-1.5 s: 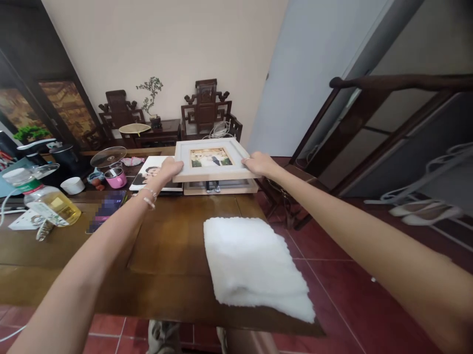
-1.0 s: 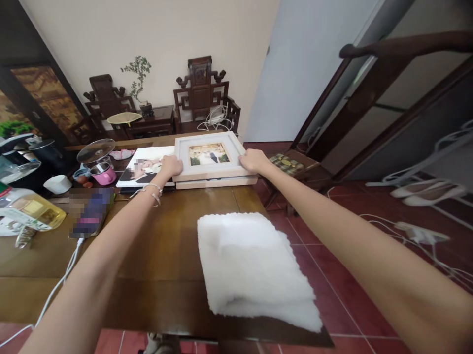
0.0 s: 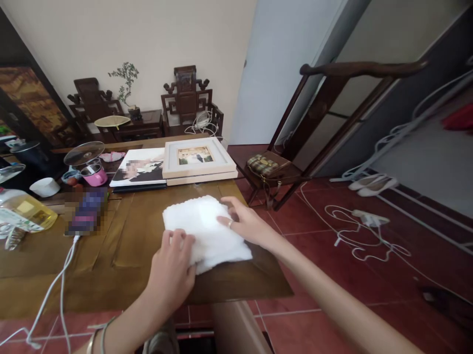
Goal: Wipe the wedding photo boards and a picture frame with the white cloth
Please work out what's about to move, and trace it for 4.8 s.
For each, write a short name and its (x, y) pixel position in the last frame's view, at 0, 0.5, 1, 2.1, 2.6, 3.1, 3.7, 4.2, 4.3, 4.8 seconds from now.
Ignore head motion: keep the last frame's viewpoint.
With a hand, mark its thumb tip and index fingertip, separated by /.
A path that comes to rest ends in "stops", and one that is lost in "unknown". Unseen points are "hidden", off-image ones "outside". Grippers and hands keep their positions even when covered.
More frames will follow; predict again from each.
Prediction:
white cloth: (205, 232) (204, 232) (204, 230) (203, 223) (224, 220) (224, 219) (226, 218) (226, 217) (226, 216) (222, 230)
white photo board with bride and groom close-up: (140, 166) (140, 166) (140, 166) (140, 166) (139, 165) (138, 163) (91, 211) (179, 243) (184, 241) (188, 236)
left hand: (191, 261)/(196, 247) (161, 272)/(178, 250) (158, 271)/(180, 247) (146, 227)/(157, 217) unknown
right hand: (222, 219)/(220, 202) (211, 234)/(210, 212) (197, 208)/(203, 184) (187, 248)/(179, 252) (205, 222)/(215, 205) (210, 220)/(222, 201) (210, 226)/(224, 205) unknown

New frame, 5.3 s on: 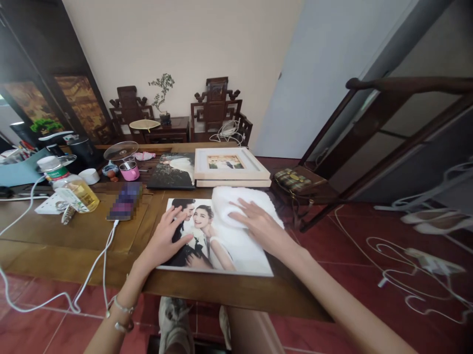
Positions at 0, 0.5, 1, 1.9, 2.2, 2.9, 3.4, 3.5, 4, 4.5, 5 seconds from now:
white cloth: (245, 214) (247, 267) (235, 224) (253, 234) (259, 266) (225, 246) (223, 217) (223, 217) (219, 249) (213, 227) (217, 233)
white photo board with bride and groom close-up: (212, 234) (196, 233) (201, 232) (213, 230) (212, 231) (192, 228) (200, 232) (200, 232) (194, 233) (188, 234) (193, 234)
right hand: (256, 223)/(230, 219) (244, 288)/(229, 297) (243, 239)/(220, 235) (264, 260)/(238, 261) (275, 295)/(248, 302) (228, 264)/(214, 268) (227, 233)/(212, 229) (226, 233)/(211, 228) (225, 270)/(213, 275) (216, 243)/(203, 241) (226, 251)/(211, 251)

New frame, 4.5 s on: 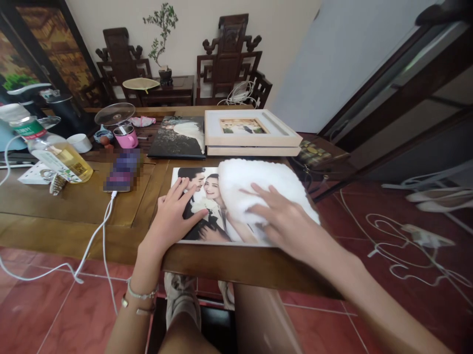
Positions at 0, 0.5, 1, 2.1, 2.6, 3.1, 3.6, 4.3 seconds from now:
white cloth: (265, 195) (279, 204) (276, 203) (282, 230) (261, 176) (276, 220) (259, 195) (255, 244)
white photo board with bride and groom close-up: (225, 205) (234, 205) (231, 202) (225, 204) (239, 204) (224, 204) (230, 206) (223, 204)
left hand: (206, 211)/(199, 185) (211, 211)/(206, 183) (211, 209)/(205, 183) (186, 196)/(190, 182) (199, 198)/(199, 181) (189, 199)/(192, 182) (191, 201)/(192, 184) (185, 199)/(189, 184)
right hand: (273, 221)/(244, 216) (302, 236)/(267, 235) (287, 234)/(257, 233) (299, 261)/(280, 273) (282, 195)/(253, 194) (293, 250)/(270, 257) (276, 212)/(250, 215) (273, 280)/(257, 295)

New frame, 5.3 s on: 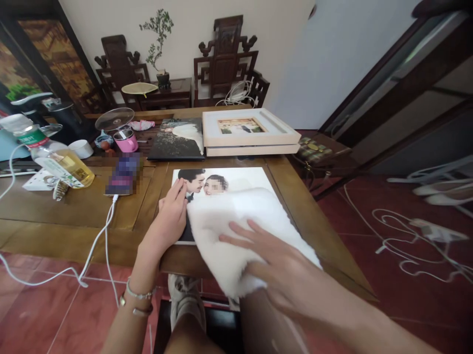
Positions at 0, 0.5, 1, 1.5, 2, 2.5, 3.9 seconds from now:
white cloth: (248, 239) (239, 176) (248, 228) (234, 184) (240, 218) (219, 178) (243, 225)
right hand: (266, 269)/(244, 277) (239, 192)/(218, 190) (267, 260)/(242, 268) (235, 203)/(213, 200) (252, 251)/(222, 250) (217, 198)/(199, 193) (264, 253)/(242, 264)

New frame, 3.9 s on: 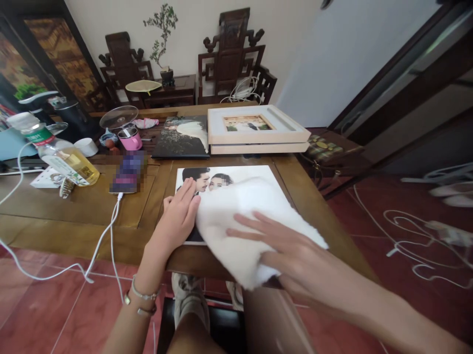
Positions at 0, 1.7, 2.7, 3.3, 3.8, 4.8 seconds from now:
white cloth: (255, 228) (304, 252) (317, 264) (257, 167) (300, 254) (274, 218)
right hand: (280, 259)/(255, 270) (326, 285)/(302, 297) (333, 310)/(326, 335) (269, 183)/(247, 181) (316, 297)/(302, 314) (289, 250)/(262, 255)

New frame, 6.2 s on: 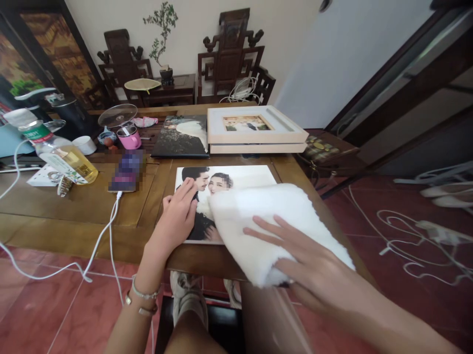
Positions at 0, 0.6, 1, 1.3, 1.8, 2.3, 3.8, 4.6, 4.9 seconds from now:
white cloth: (275, 234) (273, 202) (274, 216) (267, 196) (256, 216) (262, 181) (273, 182) (267, 175) (272, 189)
right hand: (290, 266)/(274, 280) (284, 231)/(257, 233) (288, 245)/(265, 254) (275, 219)/(251, 219) (264, 247)/(243, 250) (271, 201)/(248, 199) (274, 208)/(254, 203) (274, 193)/(254, 191) (274, 211)/(257, 210)

